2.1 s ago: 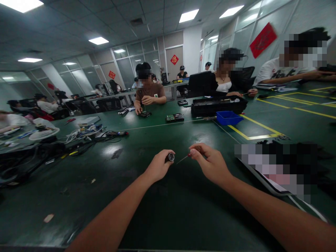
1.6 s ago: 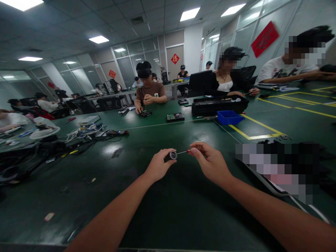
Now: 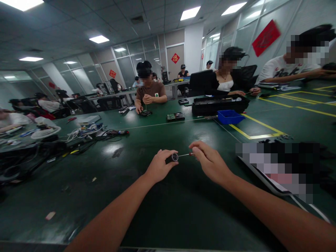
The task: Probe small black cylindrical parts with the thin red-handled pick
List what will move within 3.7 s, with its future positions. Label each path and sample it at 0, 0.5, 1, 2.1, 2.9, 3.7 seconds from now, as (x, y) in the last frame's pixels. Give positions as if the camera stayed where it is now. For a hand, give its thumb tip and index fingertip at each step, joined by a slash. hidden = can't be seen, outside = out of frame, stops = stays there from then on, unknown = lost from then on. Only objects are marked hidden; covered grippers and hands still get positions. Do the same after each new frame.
thin red-handled pick: (190, 155) (191, 149) (191, 150) (191, 151) (194, 145) (198, 143)
black cylindrical part with silver rim: (173, 158) (173, 156) (173, 157) (172, 157) (166, 149) hidden
left hand: (177, 162)/(178, 153) (176, 160)/(178, 151) (176, 162)/(178, 152) (175, 162)/(177, 152) (171, 151)/(171, 145) (187, 164)/(186, 163)
right hand: (194, 148)/(189, 149) (196, 143)/(193, 146) (196, 143)/(193, 147) (195, 146)/(193, 148) (197, 143)/(196, 141) (200, 140)/(201, 139)

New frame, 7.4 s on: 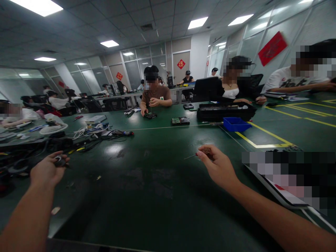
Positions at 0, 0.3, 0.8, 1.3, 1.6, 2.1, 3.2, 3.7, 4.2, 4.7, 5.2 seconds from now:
black cylindrical part with silver rim: (59, 162) (117, 149) (174, 155) (177, 160) (177, 160) (177, 160) (175, 158) stops
left hand: (61, 162)/(62, 155) (121, 142)/(121, 137) (177, 160)/(179, 150) (180, 165)/(182, 156) (181, 165)/(182, 155) (181, 165)/(182, 155) (177, 162)/(180, 153) stops
right hand: (198, 152)/(197, 150) (198, 153)/(197, 151) (201, 152)/(197, 151) (197, 155)/(195, 154) (198, 153)/(200, 158) (198, 157)/(195, 156) (202, 147)/(200, 151) (196, 152)/(194, 153) (200, 151)/(197, 152) stops

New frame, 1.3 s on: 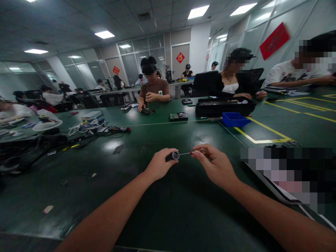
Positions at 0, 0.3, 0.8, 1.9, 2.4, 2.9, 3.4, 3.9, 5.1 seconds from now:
black cylindrical part with silver rim: (174, 156) (174, 156) (174, 156) (172, 154) (173, 156) (172, 157) (173, 157) (172, 155) (163, 153)
left hand: (177, 161)/(179, 152) (178, 161)/(179, 151) (178, 162)/(179, 152) (174, 158)/(177, 149) (175, 160)/(178, 151) (175, 161)/(177, 151) (175, 162)/(177, 152) (176, 160)/(176, 150) (171, 154)/(172, 155)
right hand: (194, 152)/(192, 150) (195, 149)/(197, 154) (195, 153)/(192, 152) (200, 143)/(198, 147) (194, 148)/(191, 149) (197, 147)/(195, 148) stops

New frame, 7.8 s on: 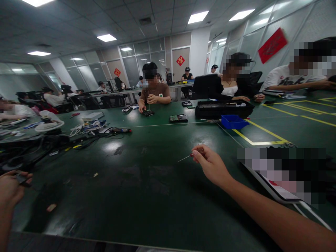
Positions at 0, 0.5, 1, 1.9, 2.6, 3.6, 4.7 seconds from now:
black cylindrical part with silver rim: hidden (23, 179) (81, 171) (169, 157) (171, 156) (170, 155) (172, 158)
right hand: (194, 151)/(191, 153) (194, 151)/(191, 153) (191, 152)/(189, 154) (193, 153)/(190, 154) (194, 151)/(191, 150) (189, 161)/(187, 157) (192, 153)/(189, 152)

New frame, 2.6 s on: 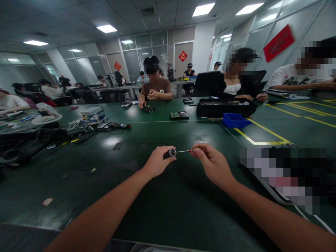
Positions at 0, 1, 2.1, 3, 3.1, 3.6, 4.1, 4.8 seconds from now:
right hand: (195, 149)/(192, 148) (189, 159)/(187, 155) (193, 151)/(190, 149) (194, 151)/(192, 151) (194, 150)/(191, 153) (199, 143)/(197, 147) (194, 147)/(192, 149) (195, 146)/(193, 148)

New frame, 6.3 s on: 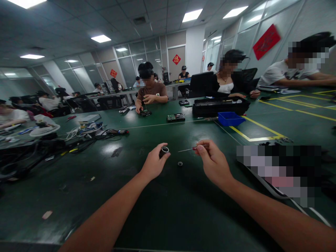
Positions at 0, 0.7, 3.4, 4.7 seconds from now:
left hand: (168, 153)/(168, 145) (182, 167)/(179, 164) unknown

